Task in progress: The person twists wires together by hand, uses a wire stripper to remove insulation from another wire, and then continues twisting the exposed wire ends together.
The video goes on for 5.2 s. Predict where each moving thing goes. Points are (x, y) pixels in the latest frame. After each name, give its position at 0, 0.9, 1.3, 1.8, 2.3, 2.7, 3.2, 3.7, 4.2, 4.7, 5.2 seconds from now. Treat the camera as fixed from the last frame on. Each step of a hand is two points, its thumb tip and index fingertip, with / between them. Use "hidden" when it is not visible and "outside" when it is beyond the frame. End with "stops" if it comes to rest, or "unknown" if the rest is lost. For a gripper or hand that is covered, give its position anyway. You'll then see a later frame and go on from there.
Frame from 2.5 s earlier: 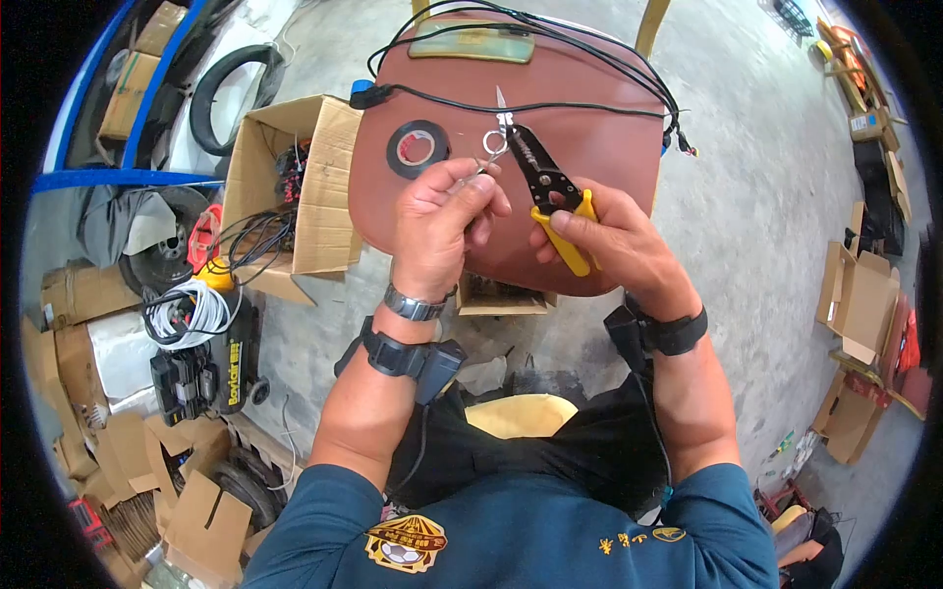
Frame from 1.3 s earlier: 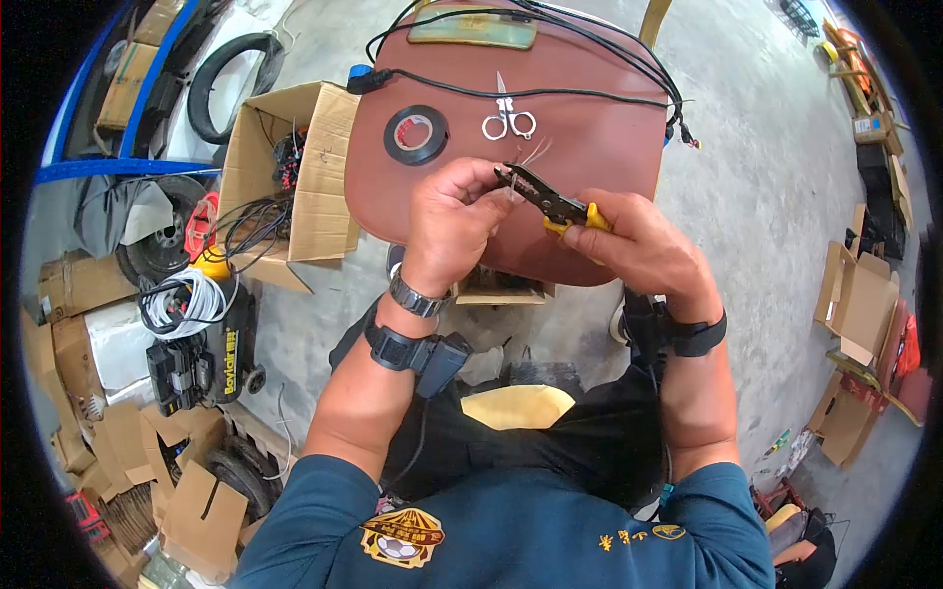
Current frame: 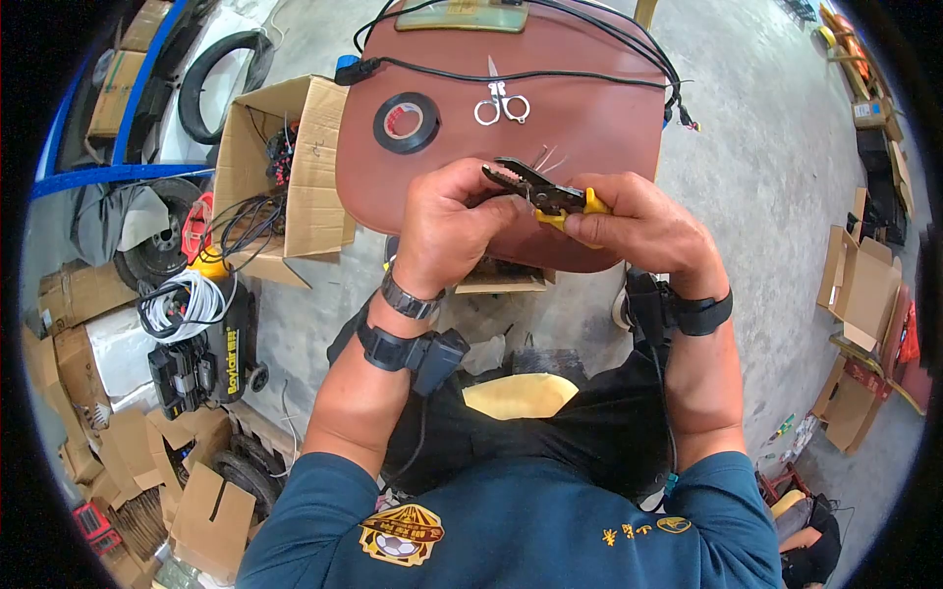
yellow-handled wire stripper: (553, 197) (549, 202) (541, 195) (536, 192) (540, 182) (563, 176) (579, 141) (571, 152) (559, 167) (575, 135) (542, 126)
black cable with exposed wire ends: (522, 188) (530, 197) (517, 191) (507, 184) (495, 170) (472, 156) (476, 278) (452, 262) (442, 205) (503, 136) (529, 148)
left hand: (516, 206)/(521, 185) (522, 214)/(522, 195) (515, 206)/(515, 178) (511, 199)/(510, 176) (492, 183)/(500, 162) (479, 172)/(483, 162) (494, 291)/(497, 282) (482, 276)/(471, 278) (480, 204)/(484, 192) (493, 144)/(504, 139) (522, 159)/(532, 155)
right hand: (568, 226)/(571, 219) (556, 236)/(551, 227) (547, 229)/(544, 222) (539, 220)/(545, 223) (544, 210)/(549, 213) (559, 205)/(548, 196) (575, 179)/(553, 173) (565, 193)/(548, 187) (556, 199)/(548, 208) (572, 162)/(567, 142) (579, 148)/(568, 121)

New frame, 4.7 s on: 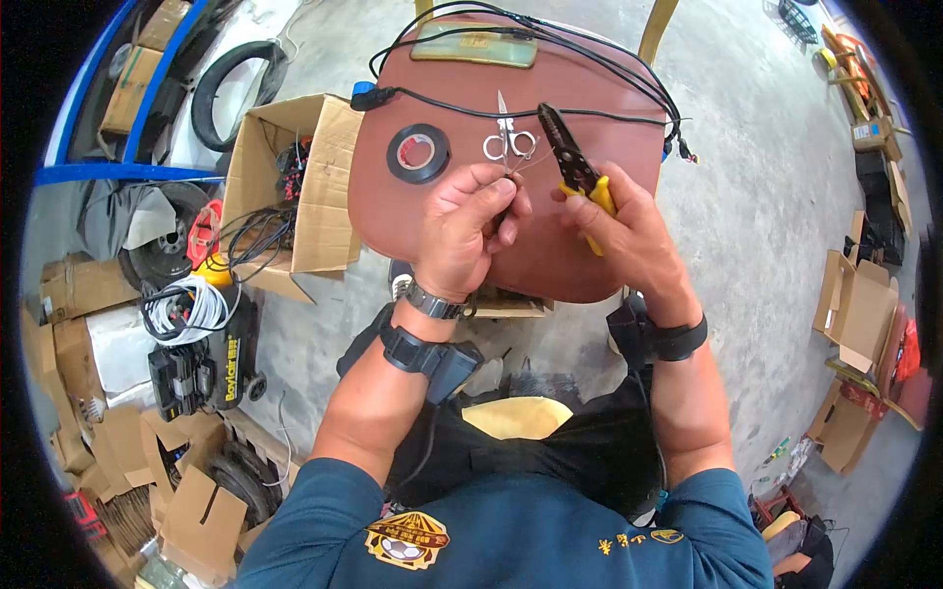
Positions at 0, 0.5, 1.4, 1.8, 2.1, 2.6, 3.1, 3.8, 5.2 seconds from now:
yellow-handled wire stripper: (578, 172) (547, 165) stops
black cable with exposed wire ends: (510, 175) (534, 187) (550, 216) (547, 226) (547, 227) (538, 225) (520, 209) (526, 211) (538, 223)
left hand: (501, 183)/(511, 178) (527, 198)/(536, 193) (541, 221)/(547, 225) (542, 238)/(542, 235) (540, 232)/(543, 238) (528, 223)/(532, 238) (515, 218)/(518, 224) (530, 224)/(525, 220) (530, 229)/(537, 233)
right hand: (573, 201)/(570, 181) (580, 188)/(571, 162) (564, 210)/(560, 203) (564, 222)/(560, 217) (568, 223)/(562, 218) (565, 220)/(558, 215) (652, 160)/(642, 164) (553, 212)/(549, 206) (550, 229)/(540, 215)

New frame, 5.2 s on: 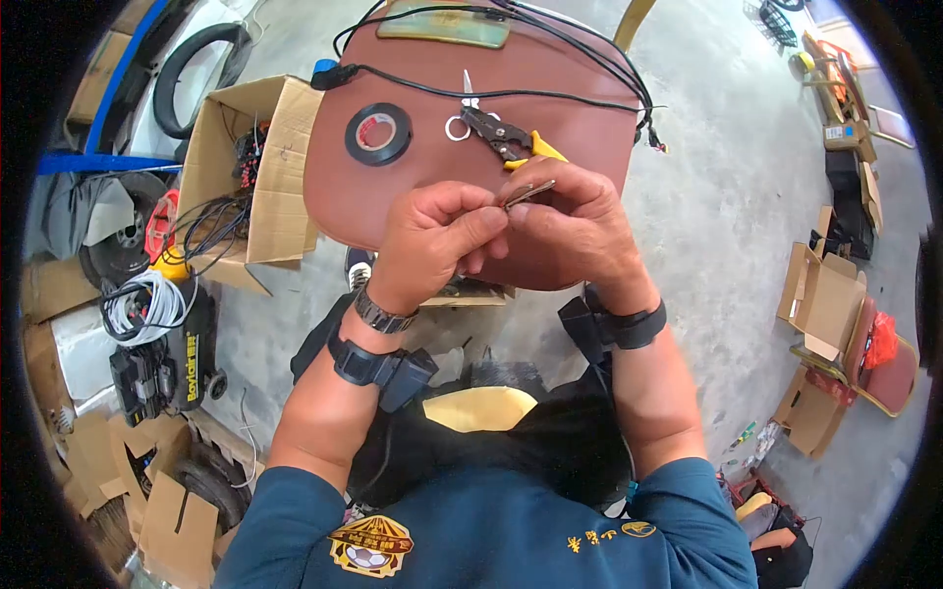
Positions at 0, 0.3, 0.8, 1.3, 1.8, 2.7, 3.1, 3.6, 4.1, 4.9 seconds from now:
yellow-handled wire stripper: (511, 141) (511, 141) (509, 145) (582, 110) (481, 208) (464, 216) (458, 215) (459, 215) (460, 214) (467, 217)
black cable with exposed wire ends: (505, 206) (506, 206) (489, 187) (435, 154) (390, 133) (408, 142) stops
left hand: (497, 213)/(504, 217) (497, 215)/(503, 216) (472, 199)/(488, 193) (439, 170)/(446, 165) (398, 151)/(390, 136) (411, 165)/(409, 147) (402, 165)/(399, 144) (404, 168)/(406, 146) stops
right hand: (519, 212)/(509, 198) (520, 214)/(509, 200) (525, 187)/(526, 153) (597, 141)/(582, 113) (497, 243)/(469, 214) (494, 249)/(447, 220) (488, 247)/(439, 221) (491, 246)/(438, 223) (494, 244)/(449, 233) (499, 248)/(451, 233)

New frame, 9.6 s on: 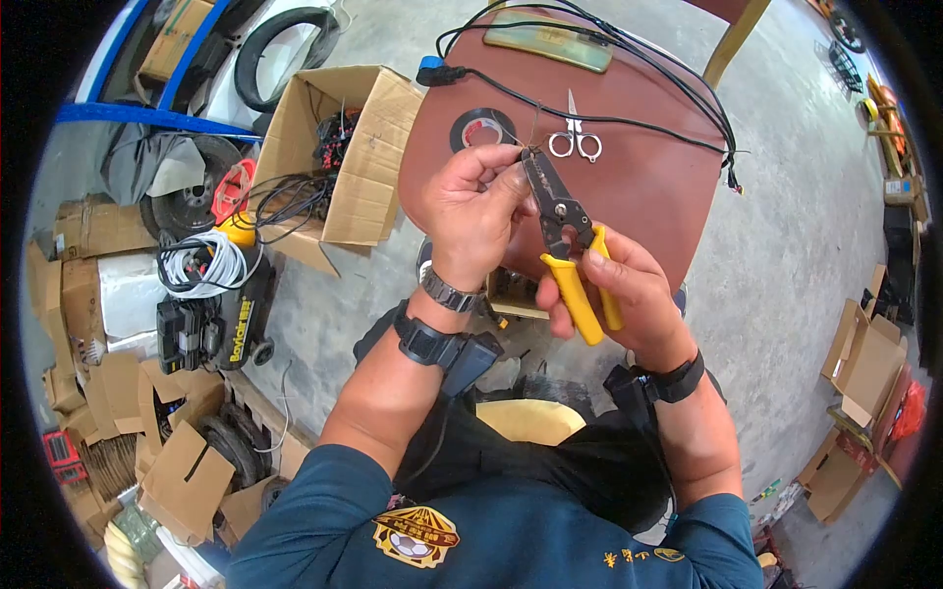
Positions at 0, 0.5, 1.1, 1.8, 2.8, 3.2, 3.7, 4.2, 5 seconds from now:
yellow-handled wire stripper: (566, 224) (566, 223) (572, 221) (603, 243) (601, 243) (599, 247) (598, 242) (597, 241) (598, 233)
black cable with exposed wire ends: (526, 152) (525, 152) (527, 153) (550, 184) (545, 187) (539, 191) (540, 185) stops
left hand: (525, 167)/(520, 151) (526, 167)/(524, 151) (530, 170)/(528, 152) (547, 199)/(552, 184) (538, 199)/(547, 186) (532, 201)/(542, 189) (535, 197)/(545, 186) (535, 195)/(544, 186) (536, 190)/(542, 179)
right hand: (592, 253)/(554, 243) (594, 252)/(552, 241) (601, 253)/(563, 243) (630, 270)/(602, 255) (631, 270)/(601, 258) (627, 268)/(600, 264) (624, 263)/(599, 257) (625, 263)/(602, 258) (625, 254)/(603, 250)

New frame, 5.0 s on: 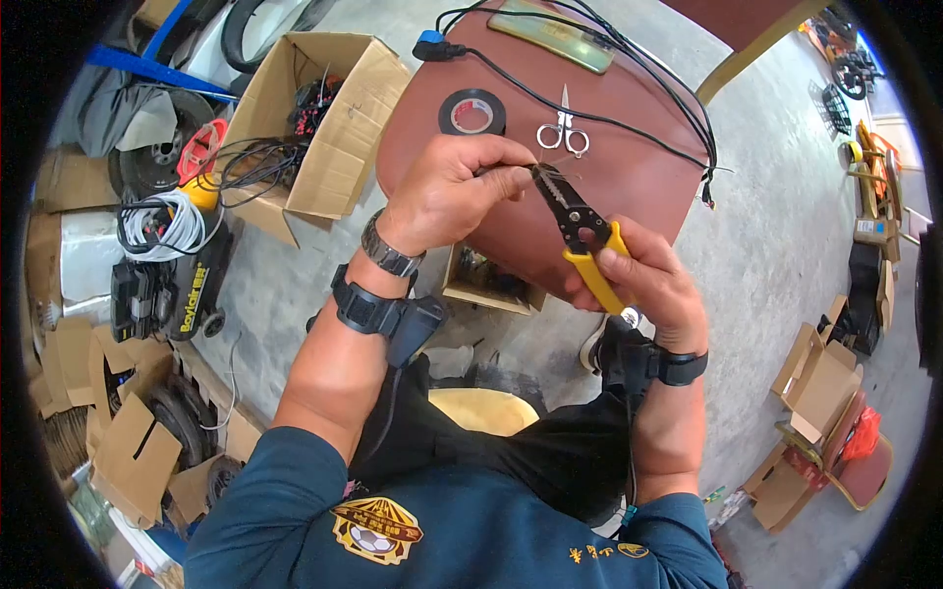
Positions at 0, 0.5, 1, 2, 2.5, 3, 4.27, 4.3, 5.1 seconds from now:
yellow-handled wire stripper: (582, 227) (582, 210) (562, 206) (563, 210) (561, 213) (623, 191) (632, 170) stops
black cable with exposed wire ends: (532, 166) (507, 136) (518, 134) (525, 142) (524, 144) (528, 148) (583, 211) stops
left hand: (525, 176)/(533, 166) (517, 146)/(513, 144) (512, 144)/(519, 132) (527, 154)/(528, 130) (527, 158)/(528, 136) (531, 161)/(533, 135) (564, 226)/(582, 206) stops
right hand: (608, 250)/(585, 244) (601, 238)/(581, 229) (570, 233)/(557, 224) (571, 235)/(567, 231) (563, 241)/(567, 218) (623, 215)/(626, 195) (620, 209)/(613, 216) (620, 209)/(613, 217) (620, 210)/(617, 203)

